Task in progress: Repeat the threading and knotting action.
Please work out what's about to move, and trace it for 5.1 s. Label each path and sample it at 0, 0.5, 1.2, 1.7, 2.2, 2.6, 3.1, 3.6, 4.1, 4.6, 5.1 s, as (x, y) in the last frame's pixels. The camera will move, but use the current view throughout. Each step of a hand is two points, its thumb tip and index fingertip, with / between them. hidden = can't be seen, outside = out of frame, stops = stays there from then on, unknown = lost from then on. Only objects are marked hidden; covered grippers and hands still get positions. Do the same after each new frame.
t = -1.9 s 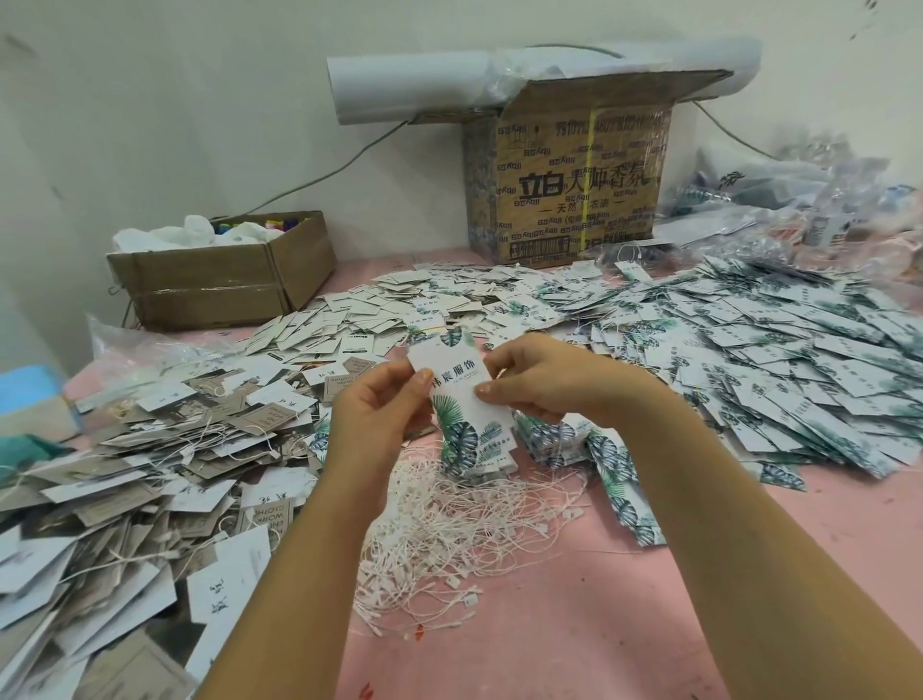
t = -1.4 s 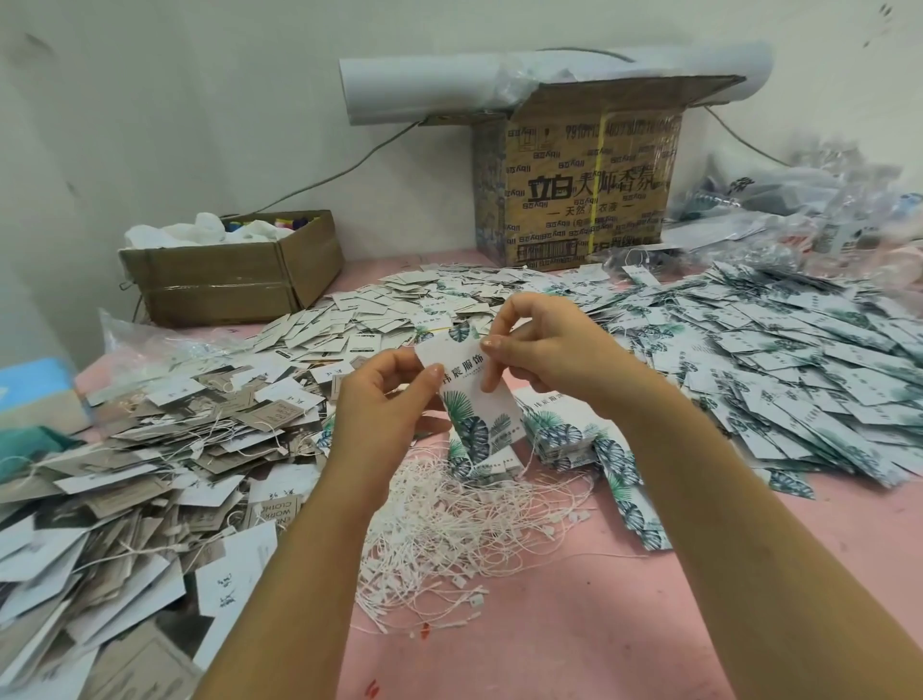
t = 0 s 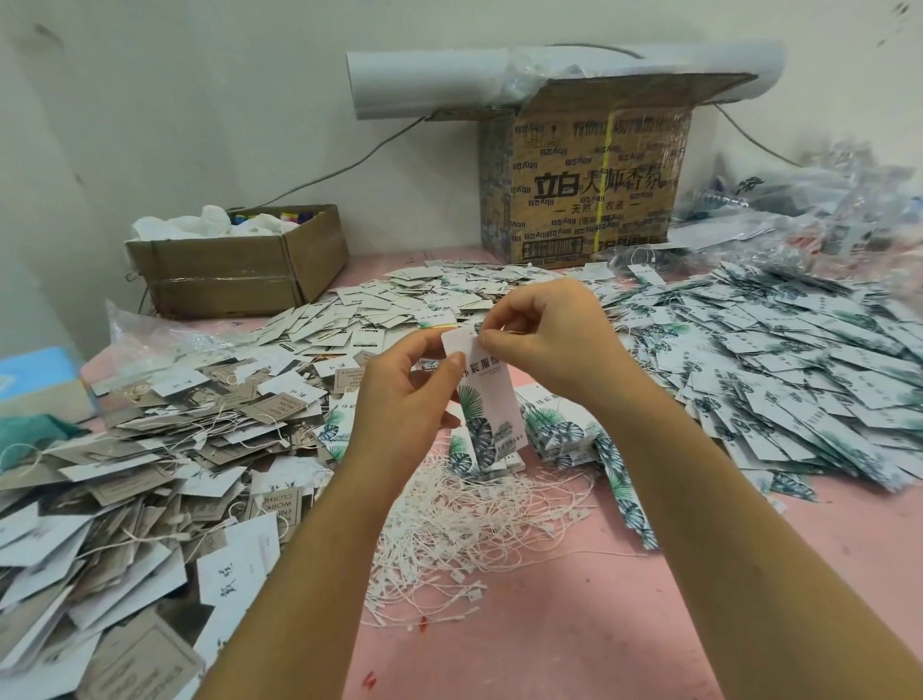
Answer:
wide leaf-print tag: (485, 395) (476, 390) (412, 385) (480, 453) (484, 467) (477, 464) (484, 462) (488, 460) (493, 461) (473, 445) (483, 412)
white tag string: (475, 333) (457, 338) (459, 330) (471, 349) (470, 344) (466, 341) (470, 339) (468, 335) (469, 342) (460, 358) (473, 339)
left hand: (460, 349)/(475, 334) (446, 337)/(459, 343) (367, 348)/(380, 348) (453, 354)/(454, 338) (465, 345)/(453, 338) (459, 334)/(441, 329) (463, 335)/(444, 331) (463, 336)/(445, 332) (469, 341)/(449, 337) (472, 340)/(439, 333) (530, 423)/(476, 354)
right hand: (478, 337)/(476, 340) (461, 343)/(462, 349) (516, 315)/(520, 325) (508, 319)/(500, 308) (472, 333)/(465, 326) (468, 336)/(465, 329) (474, 337)/(474, 325) (469, 338)/(468, 309) (470, 347)/(467, 335) (463, 357)/(462, 356) (475, 312)/(476, 314)

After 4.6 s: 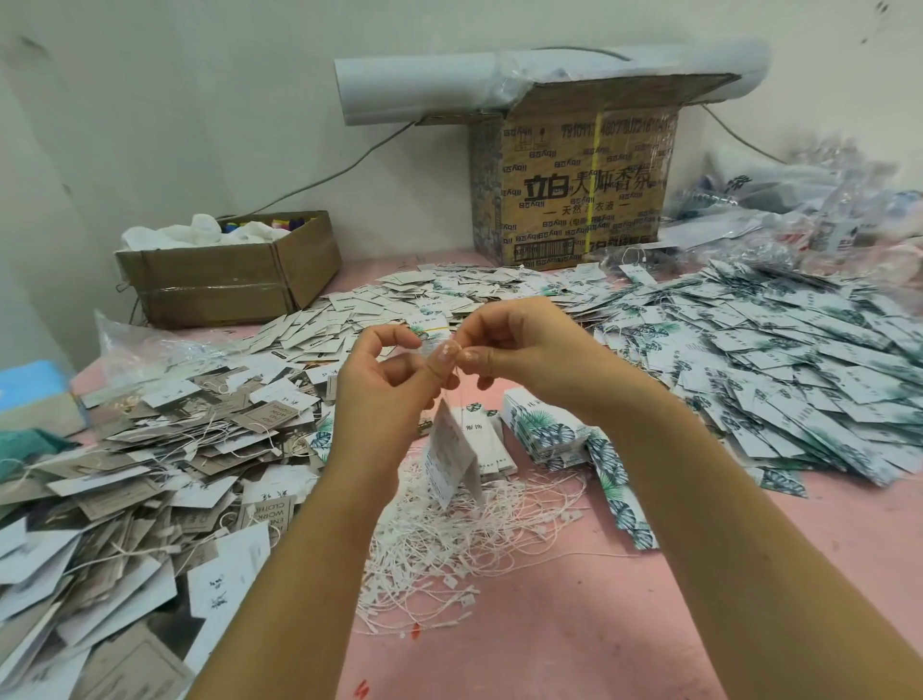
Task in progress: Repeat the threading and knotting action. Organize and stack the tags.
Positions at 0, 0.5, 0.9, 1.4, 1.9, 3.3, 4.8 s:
wide leaf-print tag: (461, 450) (471, 417) (481, 427) (459, 388) (557, 350) hidden hidden
white tag string: (447, 364) (459, 344) (482, 331) hidden hidden hidden hidden
left hand: (457, 345)/(425, 339) (519, 427)/(463, 359) (463, 404)/(463, 348) (434, 380)/(407, 332) (489, 415)/(474, 389) (489, 397)/(492, 412) (465, 447)/(442, 460)
right hand: (450, 363)/(449, 361) (461, 317)/(461, 319) (488, 301)/(488, 303) (494, 368)/(461, 374) (580, 331)/(558, 317) (482, 373)/(484, 391) (536, 413)/(580, 392)

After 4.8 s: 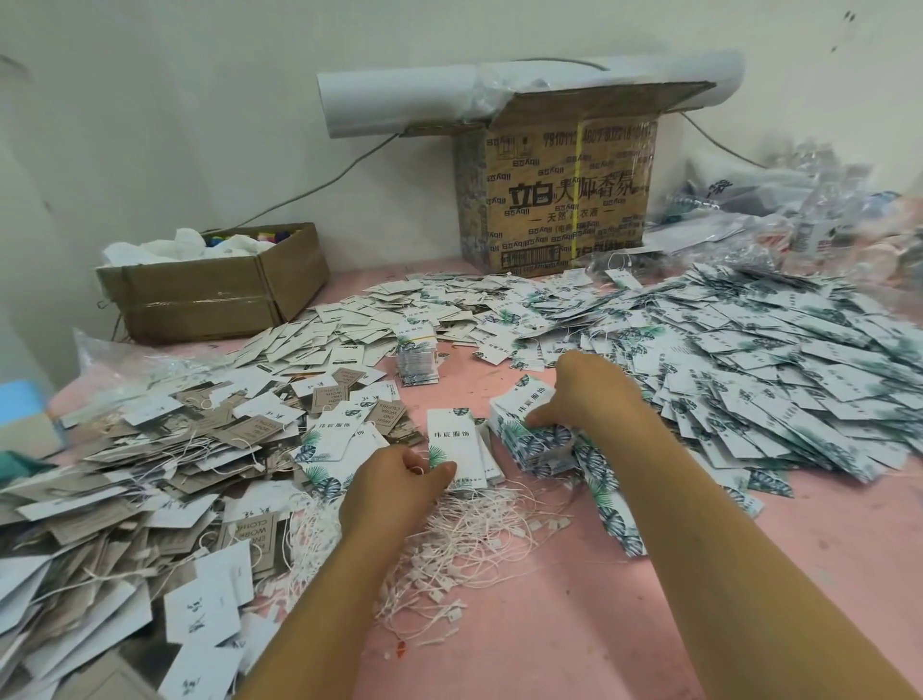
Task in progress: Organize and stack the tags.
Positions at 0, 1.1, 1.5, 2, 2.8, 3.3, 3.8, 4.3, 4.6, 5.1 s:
wide leaf-print tag: (528, 408) (544, 393) (491, 386) (467, 420) (439, 423) (441, 424) (441, 416) (435, 406) (449, 411) (404, 422)
narrow leaf-print tag: (454, 447) (458, 424) (457, 408) hidden hidden hidden hidden hidden hidden hidden
white tag string: hidden hidden hidden hidden (457, 349) (448, 351) (440, 353) (422, 347) (417, 357) (433, 348)
left hand: (451, 457)/(429, 470) (441, 438)/(437, 461) (448, 421)/(449, 437) (462, 406)/(462, 423) (427, 378)/(442, 379) (433, 372)/(442, 361) (436, 372)/(437, 356) (423, 367)/(431, 352) (420, 363)/(425, 365) (359, 361)/(350, 365)
right hand: (522, 420)/(565, 397) (545, 377)/(573, 389) (494, 370)/(528, 391) (466, 401)/(498, 415) (460, 347)/(457, 353) (449, 347)/(454, 355) (440, 348)/(440, 356) (426, 345)/(427, 354) (419, 353)/(419, 360) (480, 331)/(493, 352)

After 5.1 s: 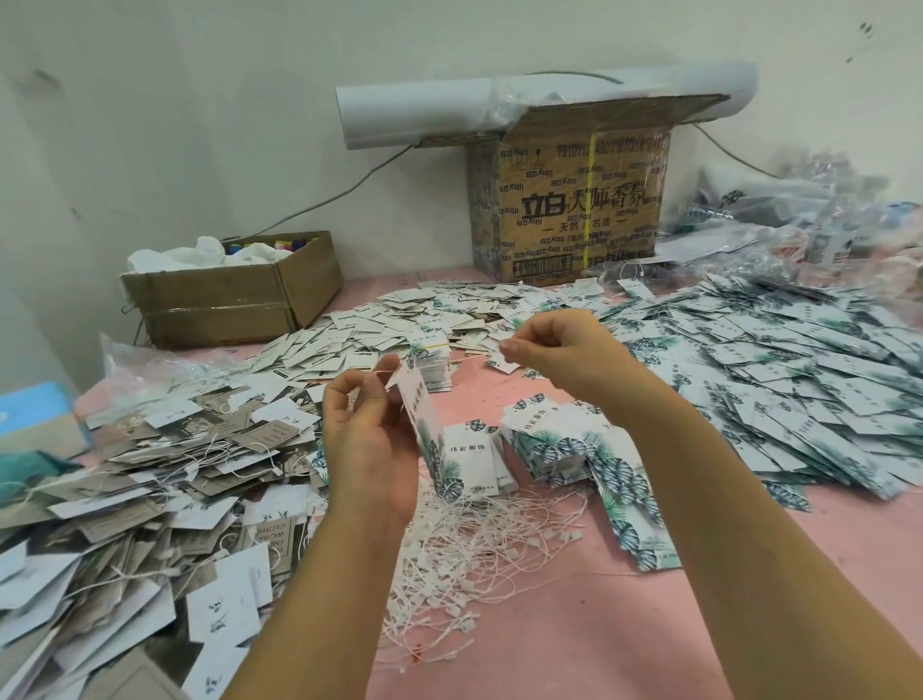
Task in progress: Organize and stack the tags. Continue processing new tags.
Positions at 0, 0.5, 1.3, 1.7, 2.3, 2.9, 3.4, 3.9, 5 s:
wide leaf-print tag: (425, 430) (461, 458) (474, 474) (476, 467) (480, 465) (482, 464) (481, 465) (474, 460) (484, 389)
narrow leaf-print tag: hidden (438, 454) (456, 460) (460, 461) (461, 459) (466, 458) (464, 459) (458, 463) hidden
white tag string: (450, 358) (460, 357) (456, 366) (454, 367) (464, 364) (463, 366) (457, 368) (458, 379) hidden
left hand: (378, 369)/(370, 373) (422, 369)/(420, 358) (451, 371)/(445, 364) (462, 372)/(450, 368) (462, 372)/(448, 367) (467, 377)/(455, 374) (464, 374)/(443, 366) (473, 374)/(431, 362) (460, 386)/(406, 345)
right hand: (496, 341)/(509, 362) (493, 329)/(485, 331) (456, 362)/(456, 360) (456, 366)/(457, 364) (468, 368)/(456, 352) (466, 366)/(460, 356) (462, 373)/(457, 366) (454, 372)/(455, 379) (482, 357)/(469, 384)

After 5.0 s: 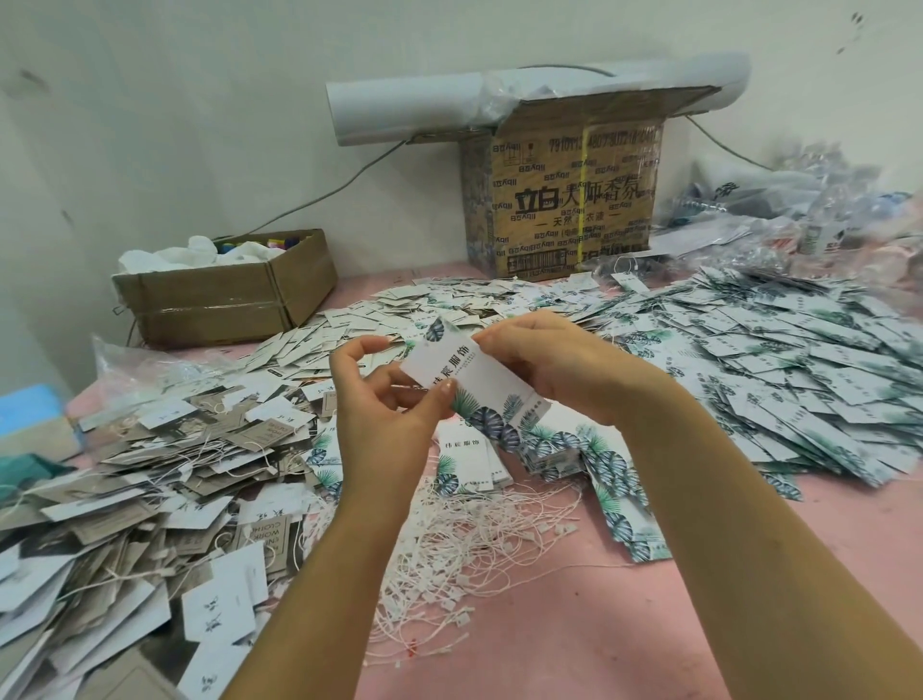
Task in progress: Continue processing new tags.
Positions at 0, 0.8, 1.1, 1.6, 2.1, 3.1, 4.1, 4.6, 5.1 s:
wide leaf-print tag: (476, 384) (611, 413) (611, 421) (629, 457) hidden hidden hidden hidden hidden
wide leaf-print tag: (541, 424) (541, 424) (541, 424) (541, 424) (541, 424) (541, 424) (535, 423) (520, 394) (469, 400)
narrow leaf-print tag: (463, 456) (463, 456) (463, 456) (463, 456) (463, 456) (463, 456) (464, 452) (451, 425) hidden
white tag string: hidden hidden (475, 495) (479, 456) (449, 418) (505, 391) hidden hidden hidden
left hand: (452, 382)/(397, 342) (471, 494)/(471, 495) (477, 484)/(476, 492) (483, 443)/(483, 456) (460, 406)/(466, 413) (472, 426)/(486, 457) (459, 464)/(438, 490) (441, 439)/(438, 468) (469, 417)/(471, 423)
right hand: (474, 353)/(461, 379) (611, 376)/(604, 384) (618, 384)/(614, 384) (604, 397)/(614, 395) (439, 427)/(453, 450) (552, 321)/(556, 299) (533, 424)/(579, 401) (524, 383)/(548, 398) (483, 390)/(510, 407)

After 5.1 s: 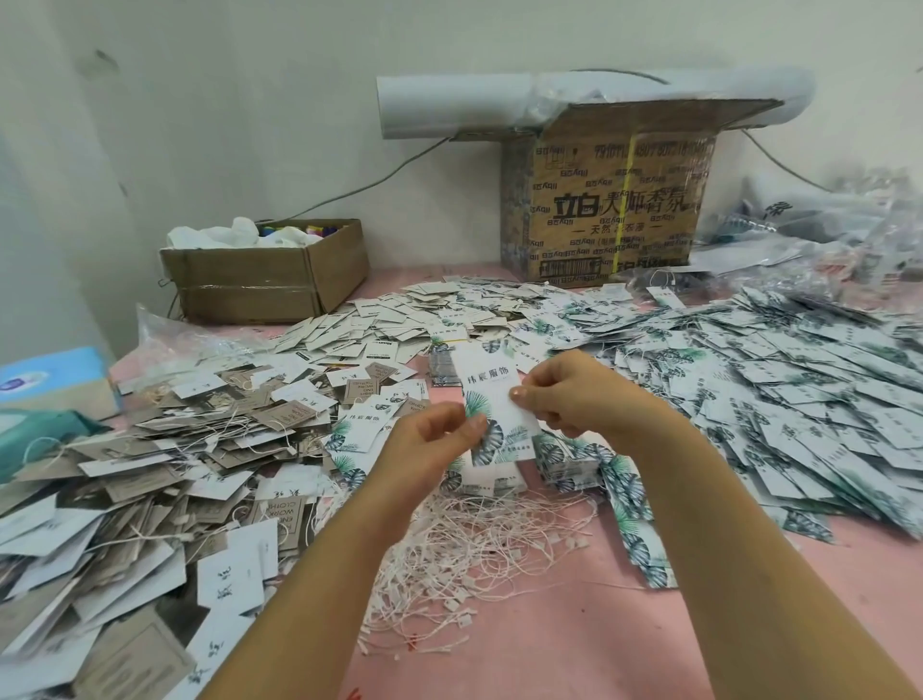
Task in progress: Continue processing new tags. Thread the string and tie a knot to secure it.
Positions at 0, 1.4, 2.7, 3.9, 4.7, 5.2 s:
wide leaf-print tag: (495, 403) (469, 399) (453, 426) (467, 460) (478, 466) (480, 467)
white tag string: hidden (480, 345) (455, 359) (476, 351) stops
left hand: (490, 419)/(491, 425) (456, 363)/(481, 356) (432, 359)/(441, 364) (464, 357)/(470, 361) (473, 354)/(481, 365) (484, 364)/(484, 364)
right hand: (506, 393)/(532, 413) (486, 338)/(477, 341) (447, 361)/(459, 375) (490, 344)/(476, 327) (476, 351)/(474, 346) (475, 356)/(471, 357)

